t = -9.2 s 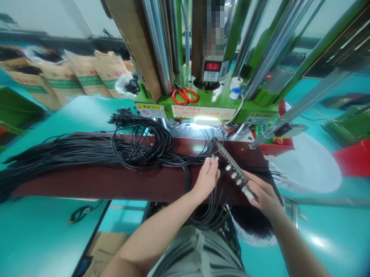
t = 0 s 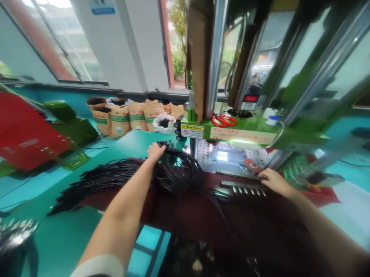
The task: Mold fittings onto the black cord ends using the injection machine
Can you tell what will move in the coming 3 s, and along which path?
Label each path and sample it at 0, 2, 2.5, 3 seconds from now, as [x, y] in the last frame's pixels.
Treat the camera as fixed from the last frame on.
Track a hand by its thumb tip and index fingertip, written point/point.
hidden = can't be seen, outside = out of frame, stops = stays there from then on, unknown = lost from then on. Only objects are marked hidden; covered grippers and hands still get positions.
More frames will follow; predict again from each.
metal fixture bar: [243, 186] hidden [228, 157] hidden
metal fixture bar: [238, 176] hidden [230, 177] [230, 177]
small bunch of black cords: [232, 225] [234, 190] stops
left hand: [165, 146]/[161, 146] [235, 163]/[237, 161] [222, 156]/[221, 152] unknown

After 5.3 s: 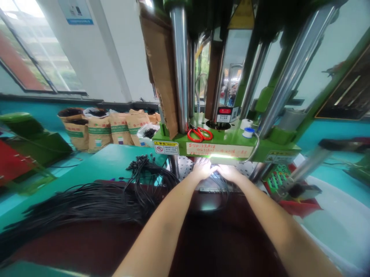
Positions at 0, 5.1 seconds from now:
left hand: [216, 167]/[213, 160] [219, 270]/[223, 260]
right hand: [218, 166]/[217, 166] [246, 216]/[240, 209]

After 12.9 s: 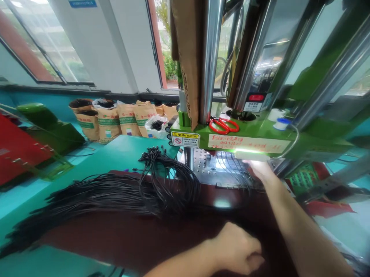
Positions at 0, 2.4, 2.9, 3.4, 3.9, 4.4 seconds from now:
left hand: [260, 263]/[255, 255] [166, 264]/[157, 256] stops

